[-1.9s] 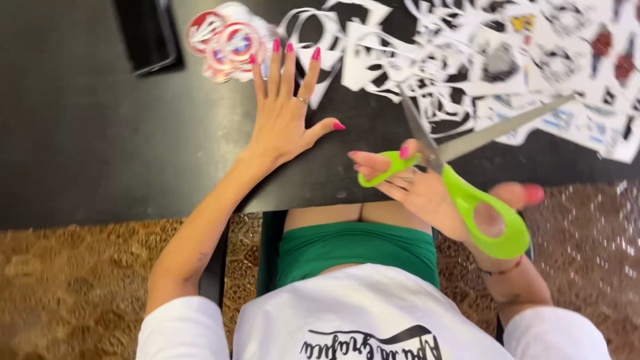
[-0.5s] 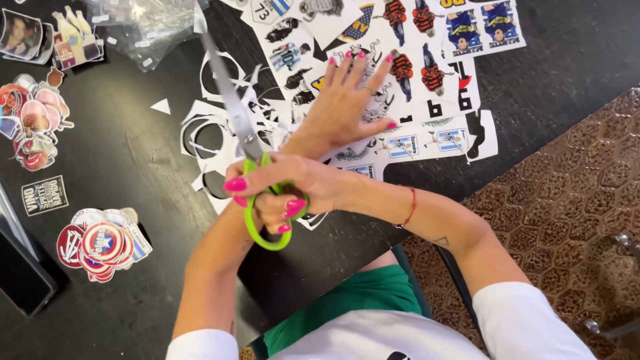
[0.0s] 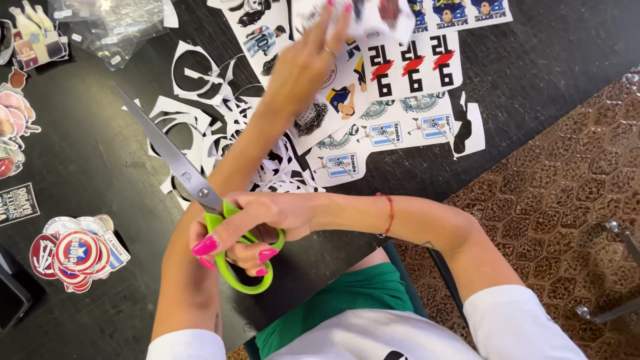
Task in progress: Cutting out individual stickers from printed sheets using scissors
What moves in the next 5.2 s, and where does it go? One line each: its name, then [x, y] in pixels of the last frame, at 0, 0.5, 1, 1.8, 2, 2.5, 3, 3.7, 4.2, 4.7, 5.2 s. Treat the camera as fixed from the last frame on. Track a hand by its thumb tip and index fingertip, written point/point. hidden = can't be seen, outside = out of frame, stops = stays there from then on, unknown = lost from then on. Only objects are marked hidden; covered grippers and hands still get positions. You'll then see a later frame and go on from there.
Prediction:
green-handled scissors: [207, 198] [204, 222] [201, 240] [269, 89] [259, 133] [270, 110] [256, 136] outside outside outside [242, 145]
red lips-and-tongue sticker: hidden hidden hidden outside outside outside [415, 29] [132, 44] [314, 130] [294, 53] [140, 194]
red lips-and-tongue sticker: hidden hidden hidden hidden hidden hidden hidden [212, 116] [345, 174] [317, 106] [197, 197]
sticker sheet with red-jacketed figures: [360, 14] outside outside outside outside outside [336, 8] [336, 8] outside outside outside
round basketball logo sticker sheet: hidden hidden outside outside [383, 38] [374, 52] [374, 52] [374, 52] [341, 48] [368, 1] [284, 92]
sticker sheet with 9-12 numbers: [411, 67] [411, 67] [387, 116] [376, 52] [376, 52] [376, 52] [376, 52] [376, 52] [373, 128] [407, 81] [402, 89]
strip of blue footballer stickers: [452, 10] [452, 10] [452, 10] [452, 10] [452, 10] [452, 10] [452, 10] [452, 10] [407, 71] [441, 32] hidden
sticker sheet with blue-and-white flags: [385, 136] [385, 136] [341, 169] [358, 147] [365, 138] [365, 138] [365, 138] [365, 138] [349, 124] [336, 112] [337, 113]
pile of white paper scraps: [235, 140] [235, 140] [235, 140] [235, 140] [235, 140] [235, 140] [235, 140] [235, 140] [243, 91] [239, 7] [301, 50]
small blue cartoon sticker: hidden hidden hidden hidden hidden hidden hidden hidden hidden outside [244, 211]
left hand: [303, 55]/[347, 9] [415, 119]/[420, 47] [366, 141]/[376, 94] outside [404, 68]/[406, 19] [422, 34]/outside [412, 45]/outside [90, 56]/[98, 41] [290, 118]/[280, 100] [276, 40]/[267, 22] [124, 195]/[122, 188]
right hand: [209, 250]/[215, 256] [212, 269]/[211, 278] [209, 292]/[217, 306] [287, 153]/[276, 180] [284, 192]/[269, 219] [293, 173]/[277, 196] [275, 186]/[259, 213] outside outside outside [253, 169]/[252, 156]

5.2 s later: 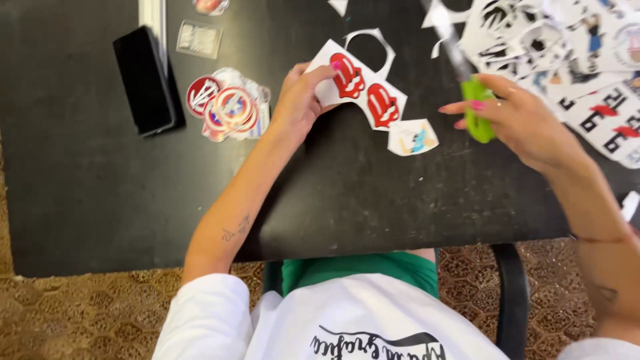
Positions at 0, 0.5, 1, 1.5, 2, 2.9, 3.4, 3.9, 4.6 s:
green-handled scissors: [467, 78] [401, 185] [367, 125] [377, 121] [362, 90] [341, 81] [342, 86] [342, 91] [339, 99]
red lips-and-tongue sticker: [346, 76] [280, 35] [304, 73] [303, 69] [253, 54] [243, 46] [232, 47] [220, 49] [209, 54]
red lips-and-tongue sticker: [382, 105] [343, 29] [388, 52] [386, 53] hidden hidden hidden hidden hidden
sticker sheet with blue-and-white flags: [546, 96] [530, 99] stops
left hand: [336, 69]/[322, 65] [280, 56]/[271, 33] [298, 96]/[296, 61] [295, 83]/[293, 57] [241, 70]/[241, 51] [232, 72]/[230, 49] [219, 69]/[216, 28] [203, 69]/[196, 11] [187, 72]/outside
right hand: [467, 103]/[460, 93] [393, 222]/[381, 199] [347, 161]/[342, 127] [360, 156]/[356, 132] [338, 137]/[335, 99] [319, 121]/[321, 95] [324, 127]/[323, 104] [331, 131]/[323, 114] [326, 135]/[323, 121]

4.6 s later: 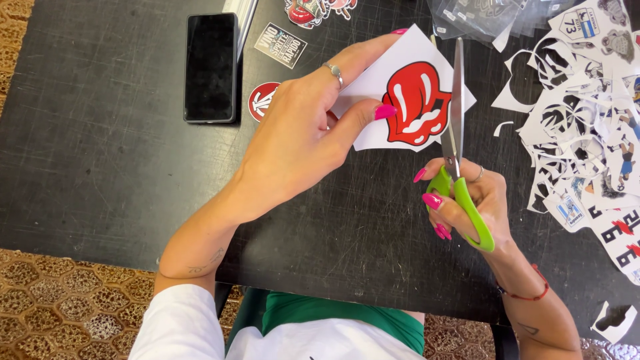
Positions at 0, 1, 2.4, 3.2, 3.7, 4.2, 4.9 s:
green-handled scissors: [453, 168] [464, 165] [473, 162] [444, 171] [432, 182] [430, 178] [436, 174]
red lips-and-tongue sticker: [417, 104] [436, 123] [441, 122] [397, 115] [379, 122] [388, 138] [397, 140]
left hand: [366, 106]/[401, 33] [387, 127]/[404, 108] [396, 127]/[418, 93] [374, 89]/[372, 36] [368, 80]/[360, 19] [380, 99]/[380, 39] [374, 106]/[388, 57]
right hand: [425, 196]/[424, 181] [435, 198]/[426, 178] [442, 193]/[451, 198] [423, 204]/[416, 190] [412, 213]/[405, 201] [414, 221]/[396, 192] [418, 221]/[402, 194]

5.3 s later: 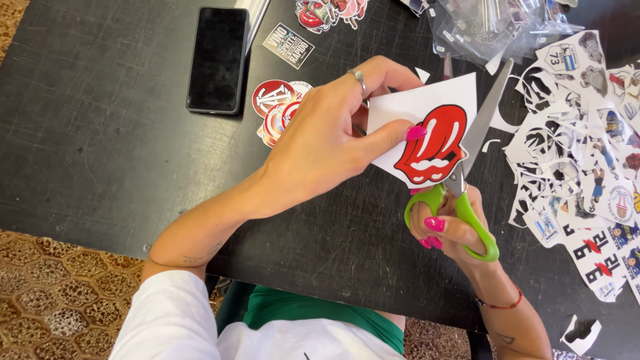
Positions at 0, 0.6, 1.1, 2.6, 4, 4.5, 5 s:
green-handled scissors: [455, 180] [459, 178] [455, 177] [436, 185] [422, 195] [457, 180] [468, 171]
red lips-and-tongue sticker: [433, 145] [443, 142] [438, 142] [394, 141] [352, 140] [437, 84] [437, 134]
left hand: [409, 125]/[418, 102] [411, 130]/[407, 113] [401, 129]/[424, 93] [375, 113]/[393, 52] [353, 90]/[365, 18] [413, 82]/[408, 55] [432, 134]/[400, 148]
right hand: [428, 222]/[431, 221] [427, 206]/[423, 194] [425, 206]/[439, 215] [418, 219]/[410, 203] [416, 231]/[400, 215] [424, 202]/[423, 190] [431, 205]/[432, 171]

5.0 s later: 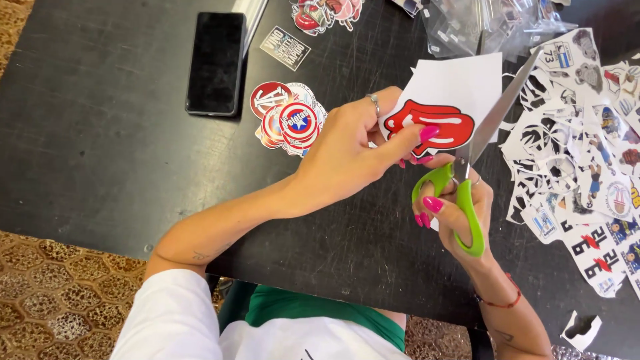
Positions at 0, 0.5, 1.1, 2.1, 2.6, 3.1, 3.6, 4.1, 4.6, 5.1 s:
green-handled scissors: [462, 165] [460, 169] [458, 175] [446, 184] [441, 188] [445, 183] [452, 180] [452, 177] [449, 178] [443, 183]
red lips-and-tongue sticker: [429, 127] [424, 123] [420, 119] [402, 110] [397, 109] [417, 133] [420, 136] [420, 133] [414, 129] [408, 127]
left hand: [424, 127]/[393, 142] [418, 128]/[426, 100] [406, 122]/[425, 72] [386, 107]/[409, 42] [382, 98]/[401, 39] [405, 128]/[419, 68] [415, 131]/[407, 116] [415, 131]/[409, 110] [400, 121]/[416, 85] [403, 117]/[411, 55]
right hand: [426, 199]/[427, 166] [430, 200]/[426, 173] [428, 203]/[425, 185] [418, 212]/[420, 199] [413, 216]/[411, 205] [421, 225]/[408, 194] [425, 219]/[418, 192] [427, 213]/[418, 189] [421, 212]/[417, 195] [416, 213]/[414, 200]

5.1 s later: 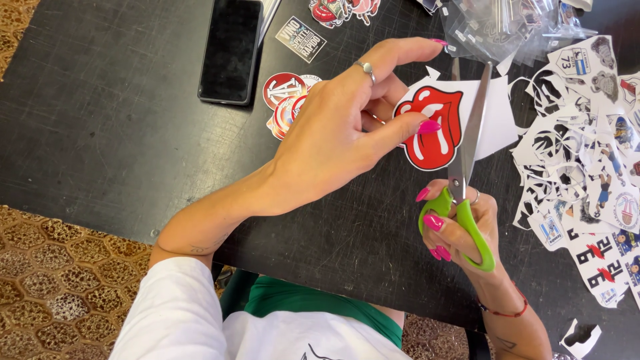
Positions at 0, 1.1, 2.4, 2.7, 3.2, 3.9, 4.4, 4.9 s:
green-handled scissors: [457, 186] [446, 187] [458, 176] [458, 176] [456, 168] [457, 173] [459, 172] [449, 171]
red lips-and-tongue sticker: [430, 127] [421, 123] [441, 149] [441, 155] [440, 154] [438, 153] [430, 140] [411, 122]
left hand: [426, 116]/[439, 52] [407, 109]/[433, 52] [435, 136]/[455, 113] [443, 140]/[444, 125] [441, 137]/[438, 129] [440, 140]/[444, 126] [433, 127]/[437, 92] [421, 97]/[421, 67]
right hand: [427, 215]/[425, 201] [417, 215]/[414, 202] [426, 209]/[416, 197] [425, 211]/[411, 189] [422, 204]/[415, 202] [426, 203]/[421, 191] [428, 203]/[422, 194] [423, 205]/[416, 185]

